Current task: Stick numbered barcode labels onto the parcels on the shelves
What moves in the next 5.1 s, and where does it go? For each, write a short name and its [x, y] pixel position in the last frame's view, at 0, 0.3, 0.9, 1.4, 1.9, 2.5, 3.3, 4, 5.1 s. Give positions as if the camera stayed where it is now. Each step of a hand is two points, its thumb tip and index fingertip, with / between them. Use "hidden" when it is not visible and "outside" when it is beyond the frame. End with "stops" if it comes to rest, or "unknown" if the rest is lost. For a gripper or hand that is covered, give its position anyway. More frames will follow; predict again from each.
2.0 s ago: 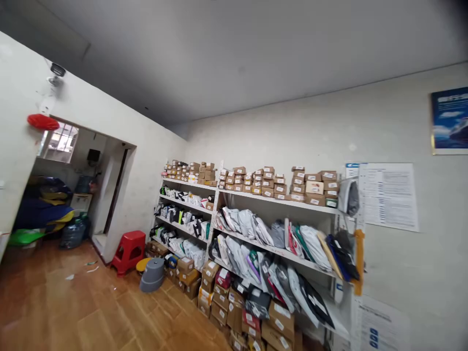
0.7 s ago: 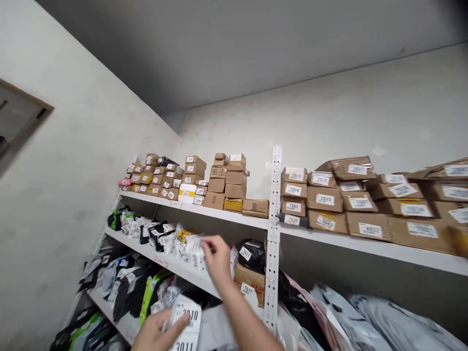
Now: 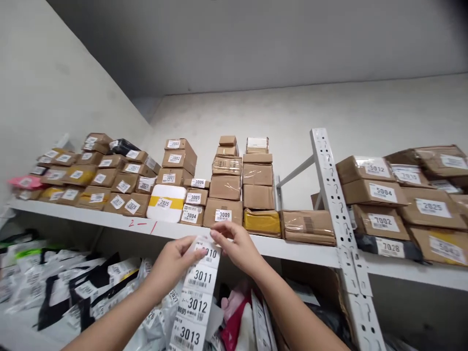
strip of numbered barcode labels: [197, 294] [192, 273] [212, 261] [214, 261] [216, 260] [206, 251] [204, 243] [205, 240] [208, 223]
barcode label 2-1-3010: hidden [210, 232] [216, 206] [226, 187] stops
barcode label 3011: hidden hidden hidden hidden [225, 212] [220, 212] [228, 167] [222, 167] [222, 167]
barcode label 2-1-3012: hidden hidden hidden hidden hidden hidden hidden [208, 203] [221, 148]
left hand: [208, 248]/[203, 256] [209, 223]/[205, 236] [216, 212]/[219, 213] [215, 218]/[221, 219] [223, 212]/[230, 219] [217, 205]/[216, 221] [209, 215]/[207, 230] [211, 197]/[216, 204] [207, 198]/[214, 203]
right hand: [212, 228]/[212, 227] [210, 228]/[215, 225] [222, 199]/[221, 201] [228, 189]/[228, 181] [224, 209]/[230, 207] [217, 208]/[225, 209] [230, 165]/[229, 158] [211, 198]/[216, 199] [227, 145]/[227, 146]

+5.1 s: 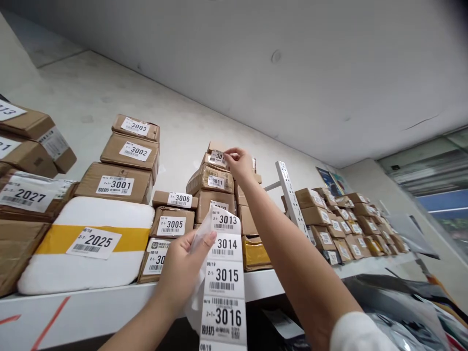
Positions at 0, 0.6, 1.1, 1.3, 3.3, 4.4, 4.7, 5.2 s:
strip of numbered barcode labels: [223, 278] [213, 281] [208, 287] [217, 294] [218, 347] outside outside outside
barcode label 3013: hidden hidden [214, 222] [216, 227] [218, 148] stops
barcode label 3014: hidden hidden hidden hidden [224, 297] [290, 290] [271, 248] [283, 250]
left hand: [218, 231]/[219, 236] [210, 240]/[211, 240] [206, 233]/[206, 235] [216, 234]/[213, 232] [223, 308]/[217, 300] [274, 279]/[265, 290] [287, 304]/[282, 317] [273, 289]/[269, 296]
right hand: [223, 155]/[222, 156] [218, 159]/[219, 150] [216, 190]/[209, 196] [213, 231]/[215, 226] [227, 301]/[226, 293] [275, 275]/[274, 277] [263, 246]/[262, 248] [271, 241]/[269, 244]

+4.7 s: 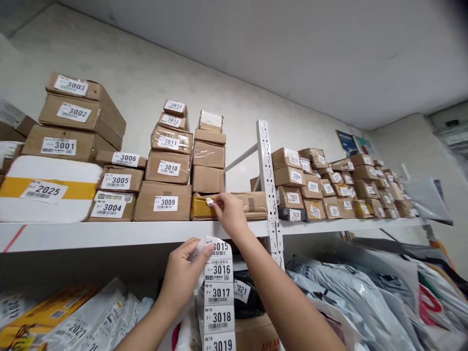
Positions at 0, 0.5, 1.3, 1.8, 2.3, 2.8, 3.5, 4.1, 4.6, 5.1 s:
strip of numbered barcode labels: [218, 294] [204, 285] [203, 281] [201, 272] [201, 263] [200, 256] [194, 243] [193, 238] [199, 236] [188, 229]
barcode label 3014: [210, 201] [214, 201] [210, 211] stops
barcode label 3015: hidden hidden hidden [207, 218] [207, 180] stops
barcode label 3016: hidden hidden hidden hidden hidden [205, 193] [206, 154] stops
barcode label 3017: hidden hidden hidden hidden hidden hidden hidden [199, 178] [201, 173] [207, 135]
left hand: [213, 242]/[212, 252] [203, 232]/[205, 238] [199, 229]/[204, 229] [205, 210]/[202, 222] [203, 214]/[205, 226] [202, 194]/[200, 202] [196, 188]/[194, 203] [197, 182]/[203, 185] [204, 171]/[200, 180] [192, 176]/[189, 184]
right hand: [216, 202]/[215, 203] [219, 197]/[218, 200] [209, 212]/[211, 205] [207, 213]/[210, 214] [213, 177]/[214, 169] [205, 194]/[207, 192] [211, 153]/[214, 137] [202, 169]/[198, 169] [206, 169]/[206, 169] [212, 132]/[211, 132]

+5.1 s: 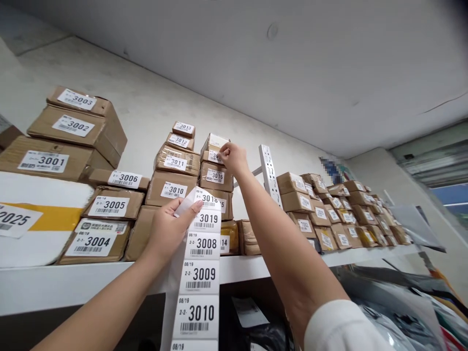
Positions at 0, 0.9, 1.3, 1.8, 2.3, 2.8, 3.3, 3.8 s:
strip of numbered barcode labels: [200, 273] [205, 263] [201, 267] [212, 263] [187, 265] [168, 289] outside outside
barcode label 3018: hidden hidden [209, 190] [209, 162] [220, 146] stops
barcode label 3019: hidden hidden hidden hidden hidden [197, 224] [244, 320] [257, 231]
left hand: [206, 201]/[199, 210] [205, 192]/[203, 199] [206, 192]/[204, 194] [209, 190]/[198, 202] [189, 208]/[179, 221] [177, 229]/[179, 227] [238, 320]/[236, 346] [260, 342]/outside
right hand: [220, 154]/[219, 154] [217, 160]/[218, 153] [208, 195]/[211, 191] [213, 157]/[214, 159] [221, 147]/[222, 139] [213, 164]/[208, 164] [240, 335]/[251, 325] [268, 229]/[267, 231]

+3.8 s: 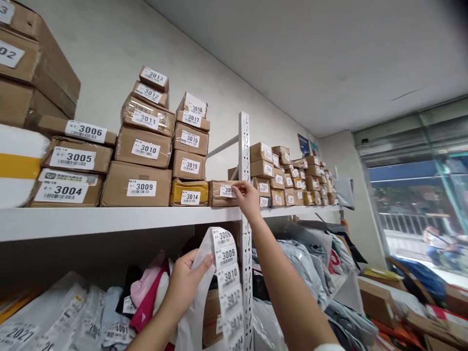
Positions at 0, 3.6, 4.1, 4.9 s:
strip of numbered barcode labels: [227, 288] hidden outside outside
barcode label 3008: hidden hidden [158, 338] [137, 324]
light pink mailer bag: [146, 281] [148, 298] [144, 288] [139, 275]
left hand: [214, 252]/[212, 263] [125, 306]/[127, 320] [124, 319]/[139, 328] [150, 320]/[140, 321]

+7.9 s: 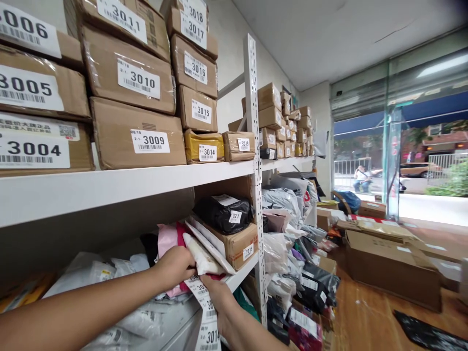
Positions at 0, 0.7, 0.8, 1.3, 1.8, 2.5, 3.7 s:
strip of numbered barcode labels: [207, 314] [212, 306] [212, 306] [213, 303] [221, 300] [230, 297] [235, 284]
barcode label 2-2-3012: hidden hidden hidden hidden hidden [221, 276] [194, 240]
white mailer bag: [203, 255] [197, 250] [196, 250] [191, 246] [202, 252] [194, 250] [194, 250]
left hand: [192, 271]/[191, 277] [208, 255]/[207, 265] [210, 260]/[207, 264] [205, 260]/[205, 258] [205, 275]/[220, 278] [220, 265]/[216, 268] [209, 262]/[216, 269]
right hand: [195, 275]/[198, 288] [212, 268]/[204, 272] [211, 265]/[205, 277] [213, 281]/[210, 289] unknown

